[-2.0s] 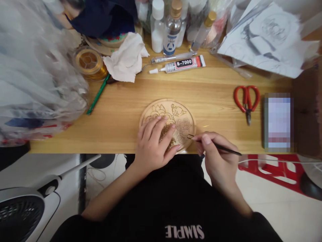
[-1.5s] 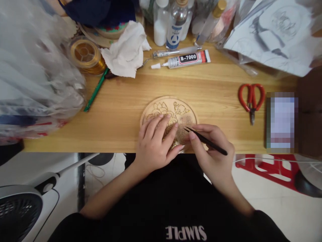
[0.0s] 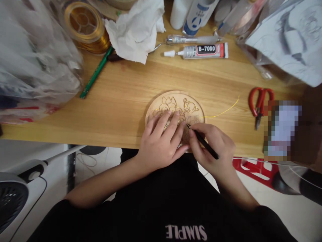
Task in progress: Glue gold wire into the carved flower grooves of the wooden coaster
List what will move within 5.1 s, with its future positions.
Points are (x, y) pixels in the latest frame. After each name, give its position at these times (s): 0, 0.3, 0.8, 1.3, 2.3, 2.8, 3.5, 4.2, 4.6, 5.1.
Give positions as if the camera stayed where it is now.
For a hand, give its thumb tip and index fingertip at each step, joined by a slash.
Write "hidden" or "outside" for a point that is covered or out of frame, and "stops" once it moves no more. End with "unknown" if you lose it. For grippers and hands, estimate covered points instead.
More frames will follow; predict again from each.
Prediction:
black tweezers: (203, 141) (202, 141) (215, 140) (215, 141) (208, 141) (208, 141) (208, 142) stops
thin gold wire strand: (214, 116) (211, 111) (201, 112) (208, 108) (205, 112) (217, 118) (216, 116) (215, 110) (213, 103) (199, 95)
left hand: (189, 145)/(185, 123) (190, 146)/(185, 123) (187, 144)/(185, 123) (183, 146)/(184, 123) (189, 155)/(184, 122) (188, 155)/(185, 122) (188, 157)/(184, 122) (188, 156)/(184, 122) (189, 155)/(183, 122) (188, 154)/(183, 122)
right hand: (191, 134)/(189, 131) (191, 134)/(188, 132) (198, 132)/(201, 128) (199, 134)/(203, 128) (194, 135)/(197, 130) (195, 134)/(196, 129) (193, 135)/(197, 129) (192, 134)/(193, 131) (193, 134)/(191, 133) (193, 133)/(194, 132)

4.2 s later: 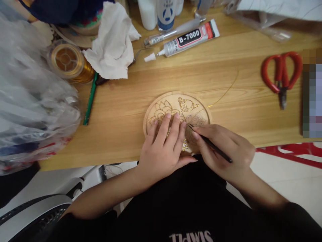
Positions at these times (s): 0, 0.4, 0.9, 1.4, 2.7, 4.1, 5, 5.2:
black tweezers: (210, 143) (211, 145) (211, 142) (217, 137) (214, 138) (210, 142) stops
thin gold wire strand: (215, 103) (210, 96) (192, 91) (192, 95) (189, 97) (192, 89) stops
left hand: (198, 159)/(185, 123) (198, 158)/(184, 123) (196, 157)/(183, 124) (197, 158)/(182, 123) (178, 147)/(192, 122) (179, 146)/(189, 120) (179, 145)/(187, 120) (180, 146)/(186, 119)

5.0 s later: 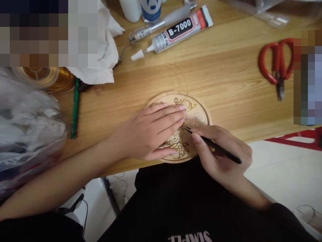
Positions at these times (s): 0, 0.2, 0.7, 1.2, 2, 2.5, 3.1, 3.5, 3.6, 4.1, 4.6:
black tweezers: (213, 145) (211, 147) (210, 146) (217, 130) (211, 148) (212, 144) (213, 143) (213, 143) (213, 143) (227, 144) (216, 143)
right hand: (193, 137)/(193, 134) (190, 139)/(190, 136) (190, 139)/(189, 136) (194, 125)/(194, 127) (194, 143)/(190, 134) (193, 138)/(189, 132) (194, 135)/(189, 131) (194, 135)/(189, 131) (193, 136)/(189, 131) (204, 135)/(202, 131) (196, 135)/(194, 130)

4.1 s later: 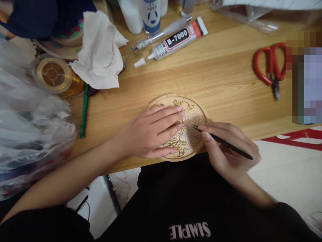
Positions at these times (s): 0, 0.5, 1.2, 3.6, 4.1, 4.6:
black tweezers: (222, 142) (213, 140) (211, 141) hidden hidden (262, 135)
right hand: (201, 134)/(199, 129) (194, 134)/(192, 129) (193, 134)/(190, 129) unknown

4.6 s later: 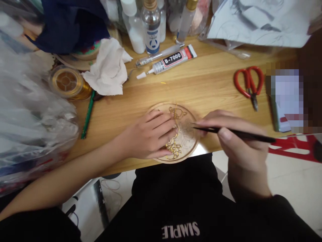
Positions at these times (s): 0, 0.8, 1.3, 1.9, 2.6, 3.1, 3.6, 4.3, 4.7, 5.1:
black tweezers: (234, 134) (201, 135) (201, 136) (201, 135) (203, 134) (203, 135) (202, 135) (211, 135) (212, 135) (227, 130)
thin gold wire strand: (176, 101) (175, 99) (178, 97) (182, 100) (181, 99) (180, 99) (181, 98) (182, 103) stops
right hand: (209, 135)/(191, 130) (188, 137)/(184, 130) (188, 138)/(185, 132) (189, 137)/(183, 135) (190, 137)/(185, 136) (190, 138)/(186, 134) (191, 137)/(186, 135) (196, 135)/(193, 128) (196, 136)/(195, 127) (210, 127)/(211, 117)

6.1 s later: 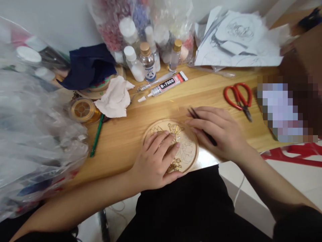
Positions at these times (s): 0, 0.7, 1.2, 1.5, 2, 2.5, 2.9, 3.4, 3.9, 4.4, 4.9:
black tweezers: (202, 126) (189, 123) (196, 128) (198, 132) (199, 137) (199, 138) (200, 138) (209, 130) (203, 140) (194, 134) (196, 140)
thin gold wire strand: (181, 119) (178, 129) (179, 133) (179, 132) (179, 134) (180, 134) (180, 135) (181, 135) hidden hidden hidden
right hand: (194, 130)/(186, 125) (179, 125)/(179, 124) (186, 128)/(187, 129) (191, 129)/(188, 133) (188, 136)/(188, 137) (188, 136)/(188, 137) (190, 137)/(188, 140) (198, 134)/(192, 131) (191, 143)/(183, 143) (185, 142)/(180, 141) (184, 142)/(181, 143)

